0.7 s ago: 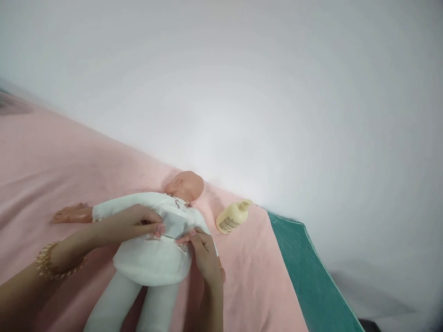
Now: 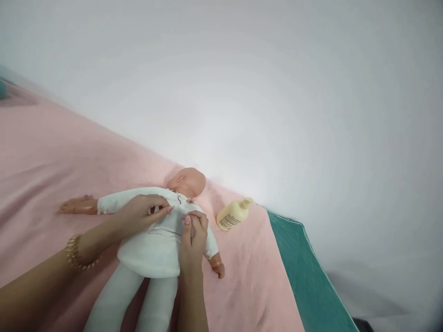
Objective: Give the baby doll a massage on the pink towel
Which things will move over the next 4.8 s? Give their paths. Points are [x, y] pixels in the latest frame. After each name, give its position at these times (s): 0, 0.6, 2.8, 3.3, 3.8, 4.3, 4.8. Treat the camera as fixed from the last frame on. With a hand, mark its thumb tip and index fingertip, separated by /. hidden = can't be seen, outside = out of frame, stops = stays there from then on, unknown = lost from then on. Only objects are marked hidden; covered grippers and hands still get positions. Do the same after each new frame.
left hand: [172, 207]/[165, 216] [175, 211]/[177, 210] unknown
right hand: [191, 216]/[180, 220] [184, 214]/[179, 209] [159, 256]/[158, 268] [169, 244]/[162, 251] [178, 236]/[170, 242] [183, 230]/[174, 236] [191, 216]/[181, 224]

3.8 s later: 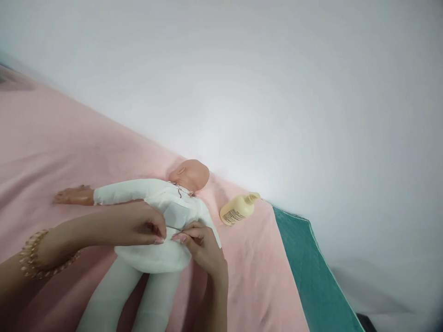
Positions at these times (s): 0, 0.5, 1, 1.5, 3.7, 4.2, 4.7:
left hand: [161, 235]/[160, 241] [164, 220]/[160, 229] [169, 206]/[165, 211] [171, 201]/[174, 208] [138, 273]/[154, 261] unknown
right hand: [178, 231]/[170, 237] [184, 225]/[174, 231] [193, 210]/[183, 218] [185, 207]/[179, 213] [160, 249]/[165, 273] [170, 237]/[159, 249] [179, 229]/[168, 243]

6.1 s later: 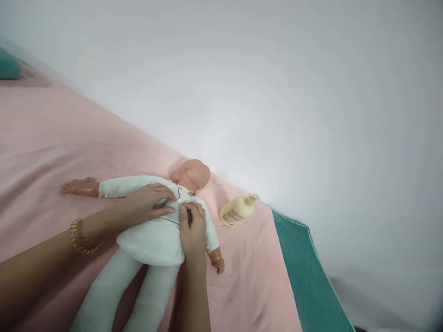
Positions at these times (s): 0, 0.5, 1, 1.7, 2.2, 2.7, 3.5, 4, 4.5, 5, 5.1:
left hand: [175, 208]/[176, 201] [174, 207]/[178, 198] [174, 205]/[178, 197] [163, 217]/[165, 209] [137, 265]/[154, 255] [153, 231]/[154, 234] [161, 221]/[161, 229] [161, 215]/[161, 223] [175, 190]/[179, 195] stops
right hand: [184, 208]/[180, 206] [184, 207]/[182, 199] [181, 207]/[183, 196] [189, 222]/[177, 229] [163, 246]/[153, 260] [172, 235]/[164, 241] [178, 228]/[166, 233] [183, 221]/[172, 229] [191, 207]/[186, 199] stops

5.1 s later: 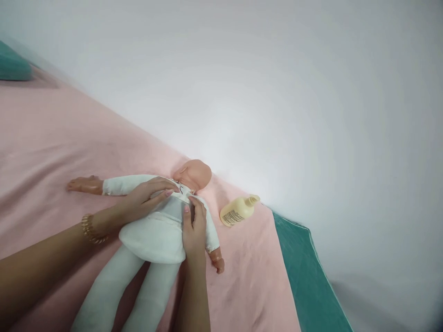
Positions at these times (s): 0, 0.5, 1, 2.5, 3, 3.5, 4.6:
left hand: [174, 191]/[179, 193] [177, 197]/[179, 195] [177, 199]/[181, 194] [152, 237]/[160, 242] [159, 221]/[163, 231] [163, 218]/[165, 226] [175, 203]/[177, 195]
right hand: [189, 206]/[187, 196] [185, 205]/[183, 198] [183, 206]/[184, 195] [169, 234]/[160, 242] [175, 228]/[165, 232] [180, 219]/[170, 226] [184, 207]/[185, 198]

